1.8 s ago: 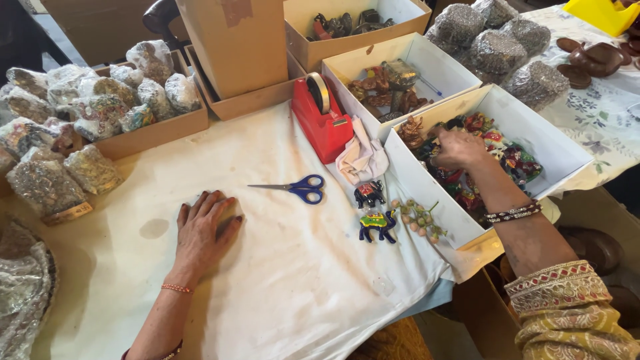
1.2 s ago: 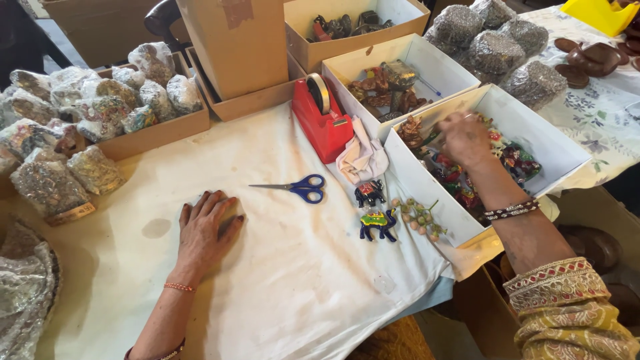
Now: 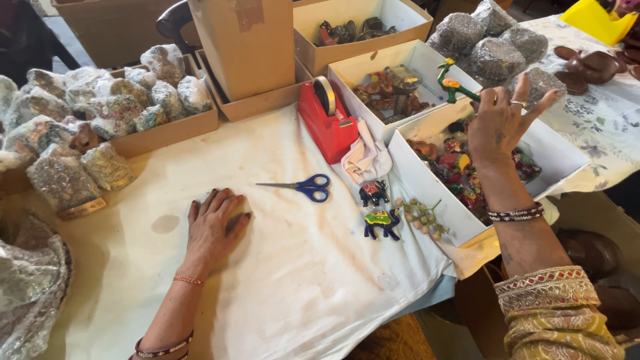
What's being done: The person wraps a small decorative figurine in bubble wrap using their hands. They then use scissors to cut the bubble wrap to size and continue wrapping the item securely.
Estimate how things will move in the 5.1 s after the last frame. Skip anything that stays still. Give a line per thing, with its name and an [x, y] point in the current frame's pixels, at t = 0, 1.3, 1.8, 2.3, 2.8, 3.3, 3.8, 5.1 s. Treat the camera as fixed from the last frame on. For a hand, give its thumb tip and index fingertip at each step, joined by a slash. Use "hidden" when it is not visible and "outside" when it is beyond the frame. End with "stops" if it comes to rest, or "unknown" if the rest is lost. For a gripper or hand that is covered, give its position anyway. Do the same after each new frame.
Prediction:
green peacock figurine: [457, 87] [237, 212] [227, 212] [219, 217] stops
left hand: [247, 218]/[239, 198] [206, 191]/[216, 185] [230, 212]/[223, 204] [236, 225]/[201, 197] outside outside outside outside
right hand: [493, 112]/[487, 111] [266, 202]/[264, 191] [278, 187]/[277, 176] [282, 173]/[286, 172] [287, 169]/[291, 168] [289, 168]/[291, 167] [288, 168]/[292, 167] [293, 167]/[297, 166]

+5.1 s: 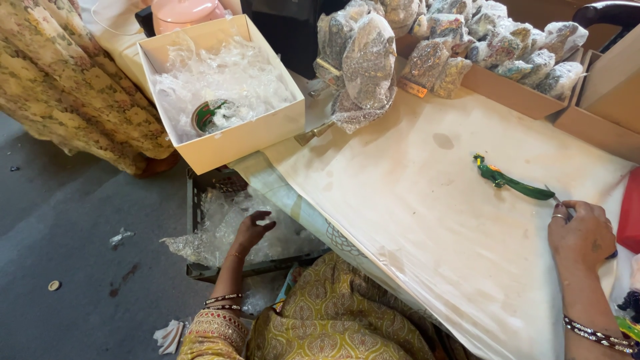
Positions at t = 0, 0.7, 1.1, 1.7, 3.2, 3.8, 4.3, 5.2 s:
clear bubble wrap sheet: [272, 228] [269, 231] [261, 224] [406, 197] [461, 204] [453, 214] [448, 204] [505, 202]
left hand: [274, 221]/[267, 210] [254, 208]/[257, 204] [225, 203]/[234, 191] [381, 162]/[383, 152] [290, 253]/[286, 227] [449, 270]/[467, 205] [413, 218]/[416, 194] [351, 184]/[354, 180]
right hand: [562, 211]/[564, 214] [561, 211]/[565, 213] [559, 211]/[564, 208] [463, 237]/[475, 191] [476, 205]/[478, 197] [450, 229]/[455, 218] [491, 205]/[476, 207] [527, 212]/[520, 200]

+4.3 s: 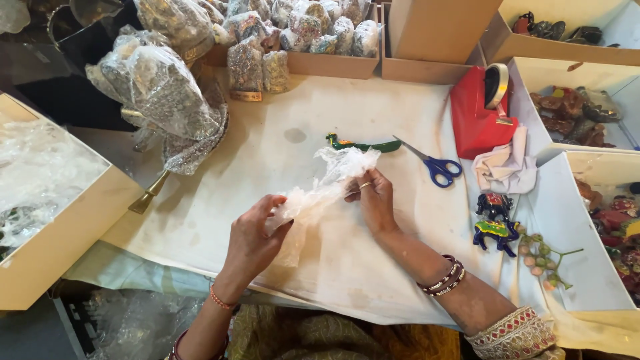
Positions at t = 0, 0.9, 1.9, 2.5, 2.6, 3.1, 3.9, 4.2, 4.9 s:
clear bubble wrap sheet: [322, 190] [366, 164] [326, 173] [292, 223] [296, 207] [335, 171] [335, 172] [333, 173] [363, 157]
crumpled bubble wrap piece: hidden [253, 215] [261, 243] [267, 169] [276, 178] [165, 217] [130, 296] hidden hidden
left hand: [292, 222]/[283, 198] [224, 215]/[224, 211] [257, 228]/[256, 210] [282, 196]/[282, 187] [294, 213]/[294, 199] [181, 234]/[171, 245] [153, 293]/[137, 289] [221, 305]/[216, 292] [244, 286]/[263, 256]
right hand: [361, 170]/[351, 177] [391, 162]/[382, 154] [359, 171]/[350, 170] [311, 242]/[321, 210] [302, 261]/[310, 213] [340, 187]/[345, 178] [340, 185]/[346, 174] [338, 187]/[343, 171] [380, 171]/[378, 155]

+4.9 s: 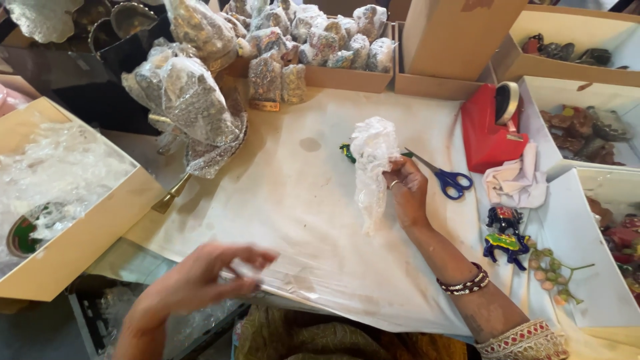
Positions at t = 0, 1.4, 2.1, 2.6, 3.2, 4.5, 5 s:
clear bubble wrap sheet: [373, 165] [362, 170] [375, 170] [364, 168] [369, 174] [373, 176] [377, 178]
left hand: [259, 284]/[277, 257] [367, 168]/[371, 152] [359, 155]/[357, 164] [384, 179]/[378, 172] [377, 171]/[373, 169] [370, 174]/[369, 171] [375, 179]/[379, 182]
right hand: [389, 179]/[388, 163] [387, 168]/[388, 172] [401, 163]/[397, 162] [390, 169]/[388, 165] [400, 164]/[390, 162] [395, 167]/[393, 163] [395, 163]/[393, 152]

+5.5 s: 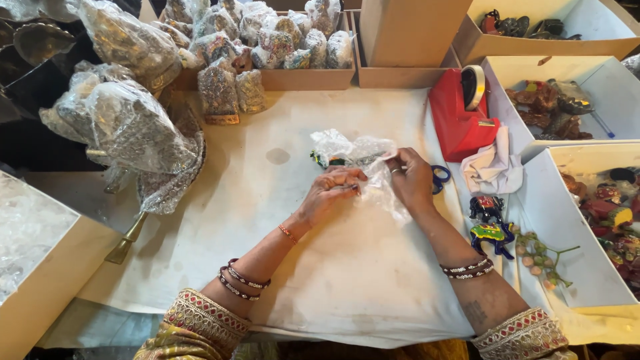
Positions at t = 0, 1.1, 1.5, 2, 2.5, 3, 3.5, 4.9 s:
clear bubble wrap sheet: [370, 170] [367, 162] [344, 162] [375, 163] [351, 182] [335, 183] [333, 191] [334, 184]
left hand: [355, 190]/[357, 192] [337, 167]/[331, 154] [366, 196]/[357, 195] [366, 209]/[360, 211] [322, 156]/[308, 136] [291, 146]/[288, 150] [283, 138]/[276, 130] [129, 344]/[126, 336]
right hand: [387, 159]/[387, 157] [399, 150]/[393, 156] [375, 167]/[374, 169] [407, 146]/[401, 154] [380, 161]/[380, 163] [370, 166]/[373, 168] [365, 176]/[365, 175] [366, 180]/[366, 178]

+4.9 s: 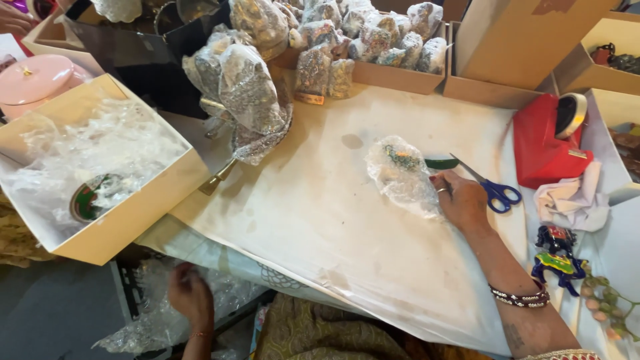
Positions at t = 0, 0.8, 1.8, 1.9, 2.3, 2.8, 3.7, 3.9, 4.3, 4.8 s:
clear bubble wrap sheet: [402, 177] [407, 180] [431, 173] [431, 173] [436, 163] [438, 166] [421, 163] [419, 163] [407, 165] [397, 155]
left hand: [193, 267]/[191, 260] [372, 222]/[387, 200] [399, 167]/[383, 136] [398, 170]/[386, 132] [409, 185]/[413, 144] [413, 180]/[420, 172] [374, 140]/[377, 141] [368, 139]/[371, 142] [353, 131]/[360, 129] [409, 186]/[424, 167]
right hand: [435, 180]/[436, 179] [443, 176]/[443, 178] [479, 165]/[469, 172] [470, 166]/[469, 173] [413, 197]/[429, 178] [428, 191]/[428, 183] [417, 196]/[418, 194] [412, 200]/[414, 197] [405, 207]/[415, 209] [408, 206]/[414, 202]

